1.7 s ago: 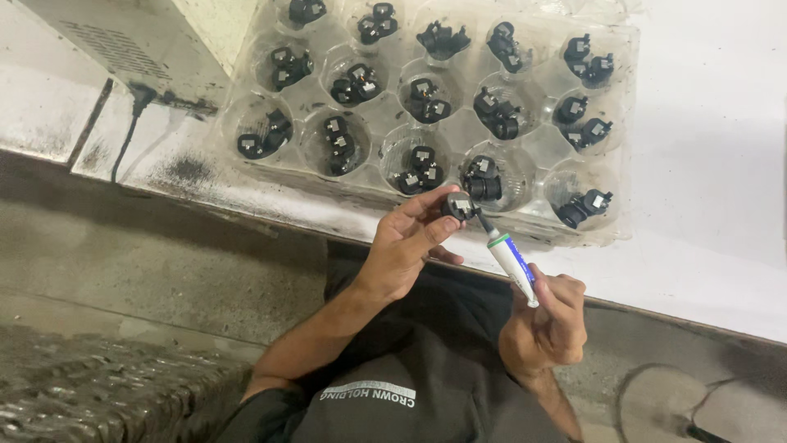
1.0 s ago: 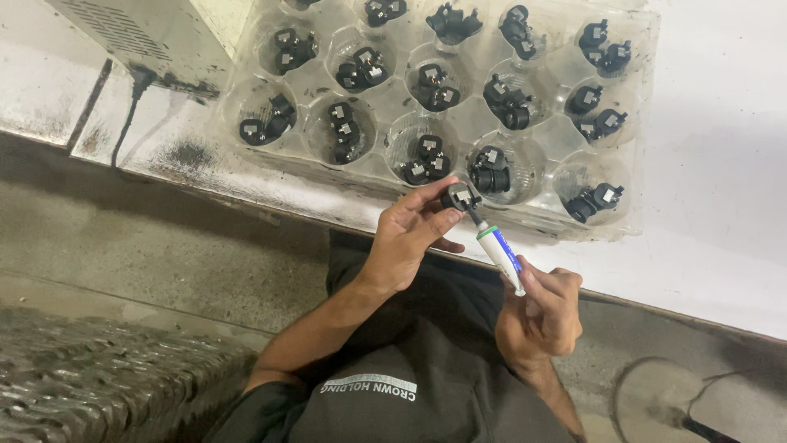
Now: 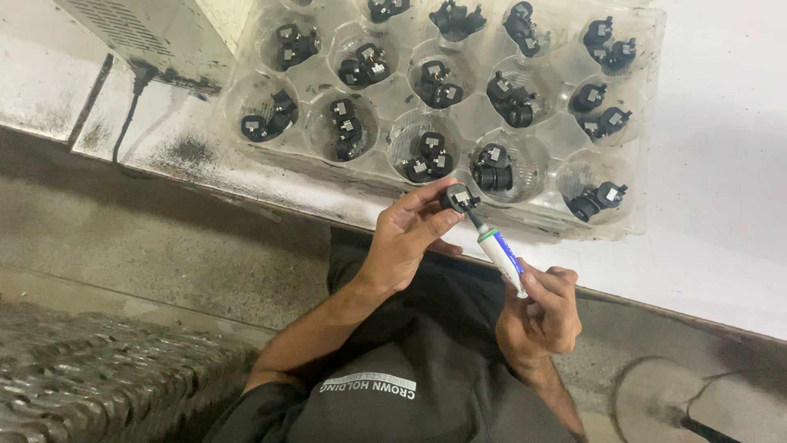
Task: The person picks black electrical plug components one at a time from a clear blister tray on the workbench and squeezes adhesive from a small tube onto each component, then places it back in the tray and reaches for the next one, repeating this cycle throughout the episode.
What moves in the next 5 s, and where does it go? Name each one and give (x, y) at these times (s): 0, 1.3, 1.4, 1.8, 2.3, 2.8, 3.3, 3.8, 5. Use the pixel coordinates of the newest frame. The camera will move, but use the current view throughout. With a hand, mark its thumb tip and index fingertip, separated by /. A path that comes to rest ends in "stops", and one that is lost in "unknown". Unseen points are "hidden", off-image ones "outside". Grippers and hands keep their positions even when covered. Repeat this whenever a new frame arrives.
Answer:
white and blue adhesive tube: (500, 255) (514, 257) (511, 255) (506, 250) (504, 250) (505, 250) (515, 241) (697, 252) (736, 254)
black plug component: (459, 198) (460, 207) (462, 209) (463, 211) (462, 211) (462, 210) (461, 197) (606, 178) (609, 180)
left hand: (449, 217)/(452, 180) (449, 217)/(448, 206) (450, 218)/(448, 207) (452, 221)/(449, 209) (451, 219)/(449, 210) (452, 220)/(449, 210) (447, 199)/(448, 201) (606, 188)/(610, 164) (603, 183)/(614, 173)
right hand: (510, 272)/(527, 277) (521, 272)/(541, 280) (516, 270)/(538, 277) (513, 268)/(531, 272) (512, 267)/(530, 272) (516, 266)/(532, 273) (534, 268)/(545, 262) (701, 275)/(726, 287) (745, 284)/(761, 291)

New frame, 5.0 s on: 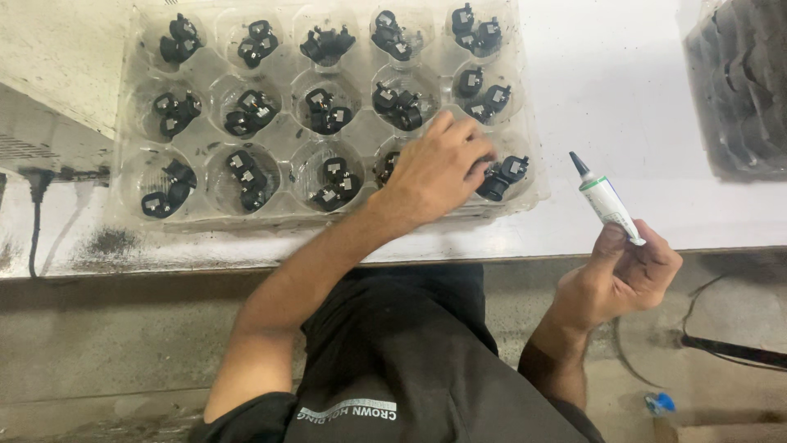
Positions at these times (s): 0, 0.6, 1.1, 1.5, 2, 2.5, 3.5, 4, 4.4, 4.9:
white and blue adhesive tube: (606, 203) (596, 202) (598, 201) (600, 201) (597, 200) (595, 200) (602, 201) (622, 200) (504, 222) (458, 240)
black plug component: (493, 187) (493, 187) (493, 187) (493, 187) (493, 187) (493, 187) (493, 187) (485, 231) (478, 271) (456, 262)
left hand: (479, 169)/(487, 158) (486, 172)/(484, 172) (488, 177)/(489, 170) (491, 168)/(486, 159) (472, 147)/(478, 131) (487, 146)/(479, 135) (478, 154)/(479, 149) (491, 175)/(498, 167) (458, 271)/(467, 266) (430, 277)/(434, 248)
right hand: (620, 229)/(636, 230) (612, 228)/(631, 227) (614, 228)/(628, 229) (616, 230)/(631, 228) (613, 229)/(628, 227) (610, 227)/(625, 225) (617, 228)/(633, 228) (637, 223)/(656, 210) (513, 240)/(529, 219) (468, 263)/(476, 253)

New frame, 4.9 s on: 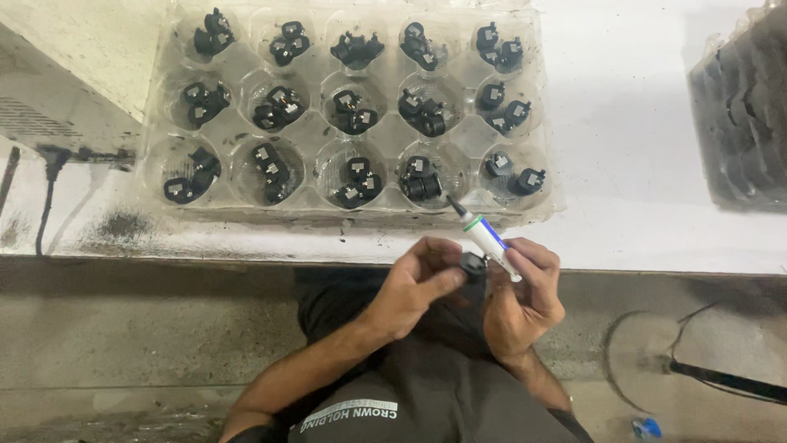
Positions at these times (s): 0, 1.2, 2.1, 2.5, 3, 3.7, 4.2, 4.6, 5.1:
white and blue adhesive tube: (487, 240) (440, 264) (435, 264) (436, 258) (436, 257) (436, 260) (438, 256) (567, 224) (626, 224)
black plug component: (472, 266) (390, 221) (391, 228) (391, 231) (390, 230) (387, 231) (385, 226) (465, 195) (507, 191)
left hand: (454, 275)/(458, 248) (383, 242)/(383, 206) (380, 241)/(387, 218) (381, 237)/(386, 232) (381, 238)/(384, 233) (377, 236)/(383, 235) (374, 228)/(383, 234) (459, 214)/(465, 184) (481, 198)/(488, 194)
right hand: (495, 263)/(506, 252) (453, 280)/(457, 275) (448, 279)/(453, 278) (452, 277)/(453, 274) (451, 275)/(451, 271) (451, 276)/(452, 273) (456, 274)/(460, 265) (570, 247)/(582, 245) (635, 249)/(649, 246)

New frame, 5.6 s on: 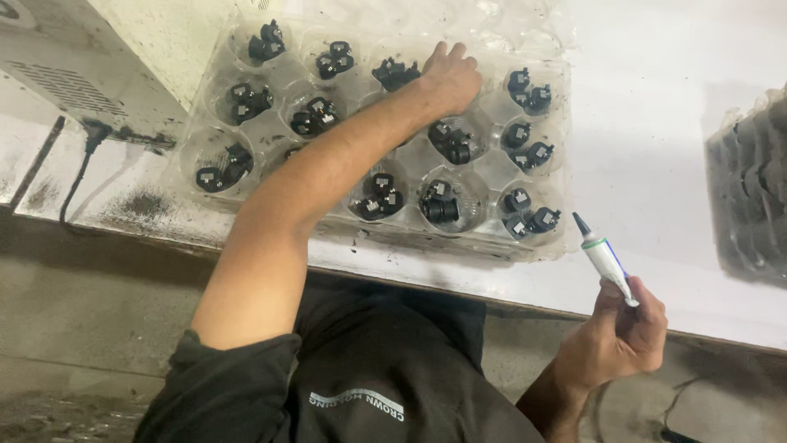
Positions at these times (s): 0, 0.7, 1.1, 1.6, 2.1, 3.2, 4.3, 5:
white and blue adhesive tube: (605, 261) (574, 275) (518, 263) (472, 268) (461, 270) stops
black plug component: (482, 147) (528, 262) (492, 310) (420, 218) (420, 219) (413, 223) (415, 236) (416, 237)
left hand: (461, 94)/(464, 88) (515, 275)/(539, 252) (484, 324)/(493, 295) (409, 236)/(412, 203) (408, 238)/(413, 205) (404, 238)/(409, 213) (405, 239)/(406, 237) (404, 238)/(410, 239)
right hand: (617, 286)/(627, 282) (578, 301)/(595, 298) (529, 288)/(545, 280) (480, 285)/(497, 281) (471, 288)/(483, 285) (467, 292)/(472, 289) (472, 290)/(475, 284) (471, 292)/(477, 291)

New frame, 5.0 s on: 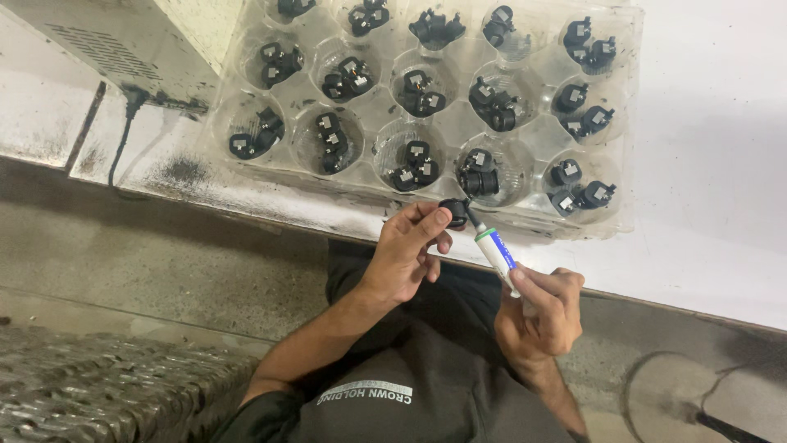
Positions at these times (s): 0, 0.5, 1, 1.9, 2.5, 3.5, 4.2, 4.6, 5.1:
white and blue adhesive tube: (497, 253) (520, 239) (576, 234) (633, 233) (595, 242) (523, 261) (500, 260) stops
black plug component: (453, 213) (459, 139) (537, 40) (528, 41) stops
black plug component: (503, 16) (503, 16) hidden hidden (551, 200) (462, 201) (453, 199) (454, 198) (462, 212)
left hand: (440, 214)/(447, 214) (452, 146)/(450, 133) (541, 36)/(532, 30) (503, 10)/(515, 17) (541, 221)/(555, 168) (447, 220)/(457, 184) (440, 220)/(447, 181) (442, 219)/(449, 181) (446, 219)/(455, 202)
right hand: (511, 274)/(519, 275) (529, 259)/(538, 253) (578, 254)/(601, 250) (642, 257)/(658, 247) (597, 267)/(617, 256) (532, 280)/(547, 277) (509, 280)/(519, 275) (510, 284)/(522, 279) (514, 281)/(523, 281)

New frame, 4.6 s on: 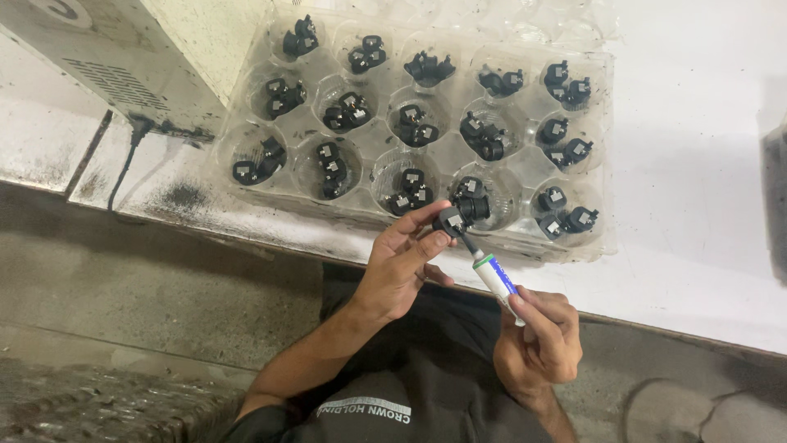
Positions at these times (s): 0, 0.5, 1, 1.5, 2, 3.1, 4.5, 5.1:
white and blue adhesive tube: (497, 282) (499, 279) (498, 273) (497, 272) (494, 273) (558, 257) (634, 270) (588, 281)
black plug component: (450, 220) (457, 232) (455, 234) (453, 233) (449, 233) (502, 50) (509, 61) (509, 61)
black plug component: (491, 81) (491, 81) (491, 81) (491, 81) (491, 81) hidden (556, 254) (520, 252)
left hand: (439, 240)/(445, 205) (442, 240)/(450, 225) (444, 239)/(446, 236) (441, 237)/(443, 235) (438, 235)/(440, 237) (508, 65)/(500, 46) (548, 235)/(566, 238) (513, 271)/(521, 240)
right hand: (503, 301)/(514, 296) (507, 299)/(516, 297) (507, 291)/(517, 289) (503, 292)/(512, 290) (503, 293)/(509, 290) (566, 280)/(579, 275) (638, 299)/(656, 291) (586, 300)/(610, 307)

